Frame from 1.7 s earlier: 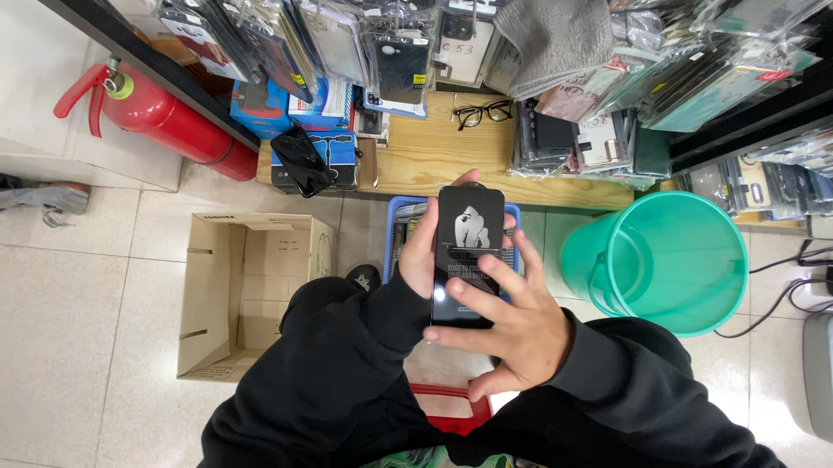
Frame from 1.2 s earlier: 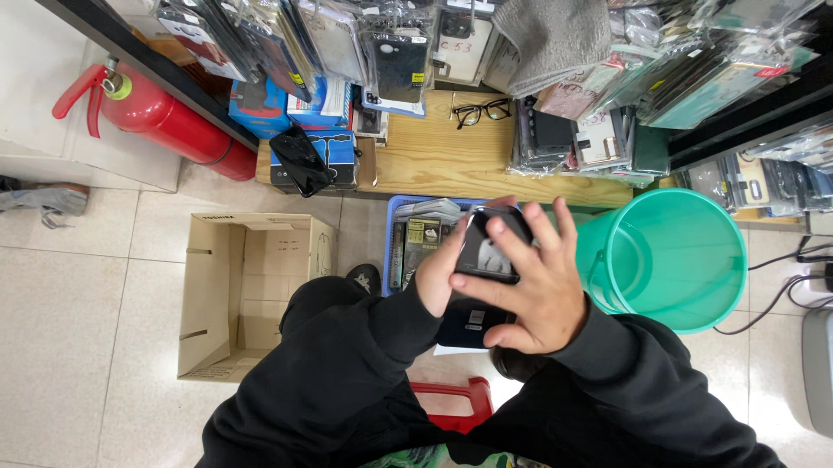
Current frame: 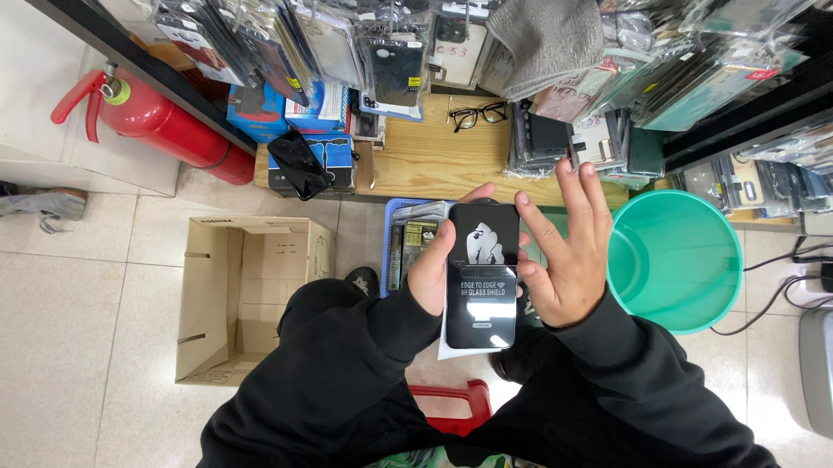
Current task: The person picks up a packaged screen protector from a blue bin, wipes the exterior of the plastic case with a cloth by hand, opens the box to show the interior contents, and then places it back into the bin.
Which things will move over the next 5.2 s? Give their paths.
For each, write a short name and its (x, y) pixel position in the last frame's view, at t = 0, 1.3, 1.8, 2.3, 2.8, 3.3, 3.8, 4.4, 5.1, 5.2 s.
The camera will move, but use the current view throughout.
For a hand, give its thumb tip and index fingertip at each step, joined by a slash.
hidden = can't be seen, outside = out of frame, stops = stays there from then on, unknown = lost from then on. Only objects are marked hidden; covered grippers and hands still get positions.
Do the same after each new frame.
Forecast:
black glass screen protector: (483, 274) (458, 255) (414, 220) (431, 226) (416, 227) (429, 226) (450, 236) (503, 283) (508, 262) (507, 258)
white paper sleeve: (449, 348) (425, 264) (428, 288) (411, 254) (437, 289) (423, 275) (435, 262) (474, 283) (487, 247) (486, 246)
left hand: (448, 220)/(490, 190) (416, 193)/(463, 165) (358, 176)/(394, 141) (372, 182)/(399, 151) (352, 180)/(397, 150) (365, 178)/(397, 155) (421, 180)/(423, 159) (514, 271)/(510, 202) (533, 290)/(493, 182) (533, 283)/(488, 180)
right hand: (522, 273)/(517, 197) (511, 307)/(491, 222) (509, 356)/(467, 264) (475, 372)/(444, 301) (497, 346)/(475, 268) (483, 360)/(459, 290) (490, 373)/(453, 304) (545, 309)/(496, 245) (528, 268)/(536, 186) (518, 263)/(526, 187)

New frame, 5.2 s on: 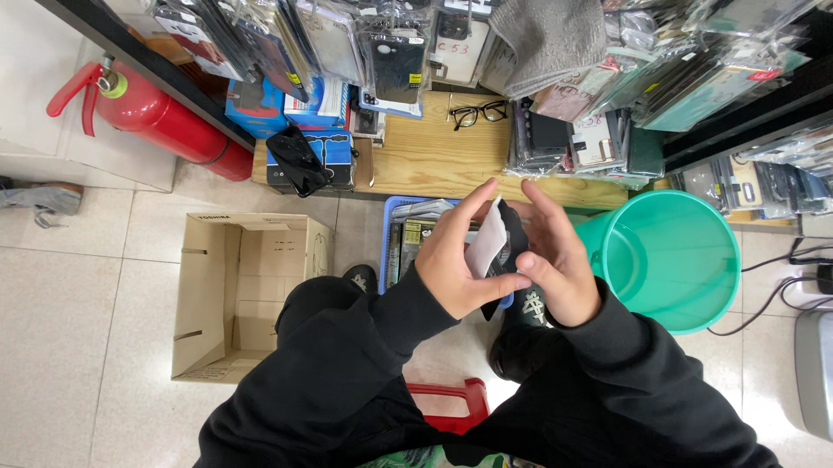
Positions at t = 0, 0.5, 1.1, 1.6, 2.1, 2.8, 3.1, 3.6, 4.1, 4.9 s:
black glass screen protector: (508, 256) (542, 257) (550, 259) (548, 256) (546, 253) (544, 256) (543, 258) (544, 259) (555, 255) (565, 260)
white paper sleeve: (487, 243) (452, 223) (455, 230) (457, 232) (459, 234) (461, 235) (460, 234) (461, 233) (478, 247) (486, 230)
left hand: (533, 281)/(489, 176) (476, 222)/(457, 163) (483, 225)/(461, 167) (487, 229)/(464, 170) (488, 231)/(465, 172) (492, 234)/(470, 173) (493, 234)/(472, 175) (493, 233)/(472, 174) (480, 212)/(486, 228) (477, 221)/(492, 221)
right hand: (519, 260)/(527, 185) (599, 207)/(528, 180) (617, 224)/(532, 189) (610, 218)/(530, 185) (612, 213)/(516, 201) (606, 218)/(527, 184) (605, 224)/(528, 187) (607, 225)/(526, 218) (622, 213)/(536, 186) (624, 279)/(603, 185)

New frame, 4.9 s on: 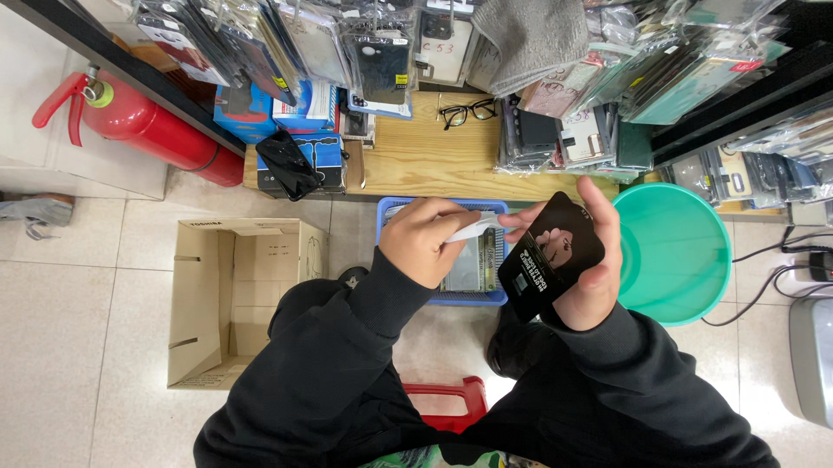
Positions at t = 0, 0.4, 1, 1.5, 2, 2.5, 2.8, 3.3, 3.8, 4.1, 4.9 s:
black glass screen protector: (549, 256) (542, 255) (545, 258) (550, 257) (548, 249) (545, 252) (563, 233) (567, 216) (558, 214) (555, 215) (505, 221)
white paper sleeve: (472, 229) (474, 235) (475, 236) (479, 239) (478, 238) (478, 241) (479, 238) (466, 235) (462, 240) (464, 245) (473, 250)
left hand: (463, 220)/(478, 219) (467, 228)/(478, 228) (464, 234)/(473, 234) (465, 239)/(471, 239) (472, 241)/(480, 240) (485, 245)/(490, 232) (481, 235)/(491, 225) (468, 229)/(477, 229) (468, 232)/(478, 233) (472, 235)/(483, 234) (487, 244)/(482, 245)
right hand: (607, 273)/(585, 181) (600, 254)/(570, 178) (608, 246)/(574, 174) (615, 244)/(578, 172) (603, 220)/(577, 169) (597, 220)/(569, 172) (627, 216)/(616, 160) (648, 201)/(616, 172) (637, 197)/(609, 179) (625, 199)/(614, 181) (523, 231)/(529, 187)

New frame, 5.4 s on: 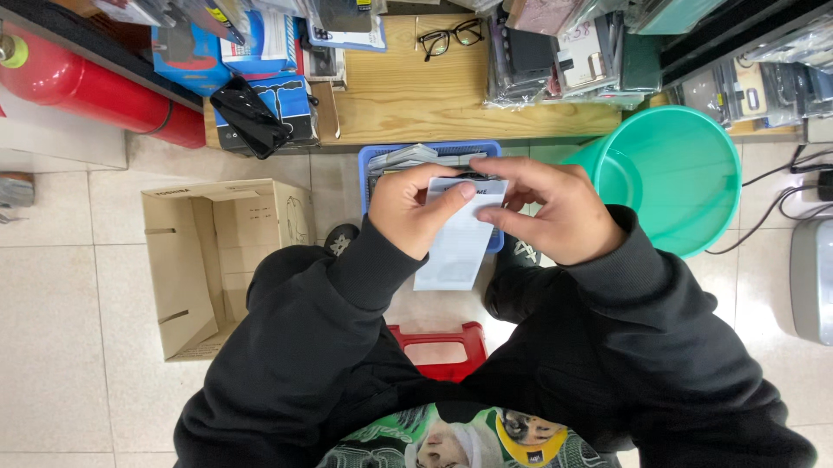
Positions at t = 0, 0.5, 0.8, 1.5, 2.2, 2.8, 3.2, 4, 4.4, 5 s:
white paper sleeve: (458, 234) (459, 242) (442, 249) (458, 242) (417, 205) (432, 184) (464, 246) (419, 211) (416, 195) hidden
left hand: (472, 187)/(465, 180) (472, 183)/(469, 175) (467, 183)/(465, 173) (477, 210)/(462, 207) (413, 141)/(410, 174) (384, 139)/(397, 149) (461, 188)/(445, 206) (438, 156)/(424, 170) (403, 139)/(397, 122) (407, 169)/(403, 160)
right hand: (479, 213)/(476, 161) (485, 207)/(481, 180) (479, 212)/(474, 186) (480, 212)/(487, 175) (437, 257)/(437, 272) (440, 250)/(444, 268) (479, 196)/(485, 225) (476, 171)/(473, 173) (436, 171)/(438, 175) (417, 206)/(427, 202)

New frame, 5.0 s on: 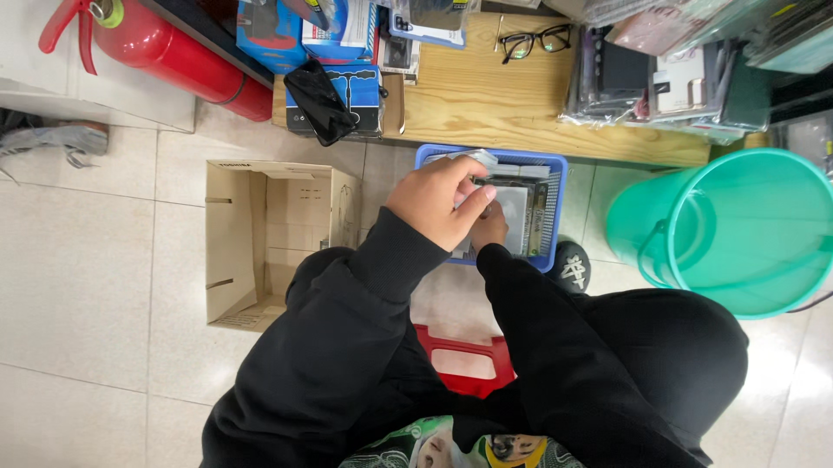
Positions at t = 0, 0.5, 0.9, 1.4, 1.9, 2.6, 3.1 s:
second white sleeved screen protector: (513, 216) (513, 216) (513, 216) (505, 215) (517, 179) (506, 242) (509, 237)
left hand: (487, 191)/(483, 180) (497, 198)/(492, 182) (502, 201)/(499, 186) (500, 195)/(491, 178) (486, 152)/(464, 120) (485, 176)/(546, 181) (506, 194)/(552, 200)
right hand: (471, 213)/(481, 210) (460, 221)/(475, 207) (489, 216)/(523, 208) (501, 222)/(516, 224) (504, 191)/(513, 195) (486, 294)/(493, 310) (496, 286)/(493, 283)

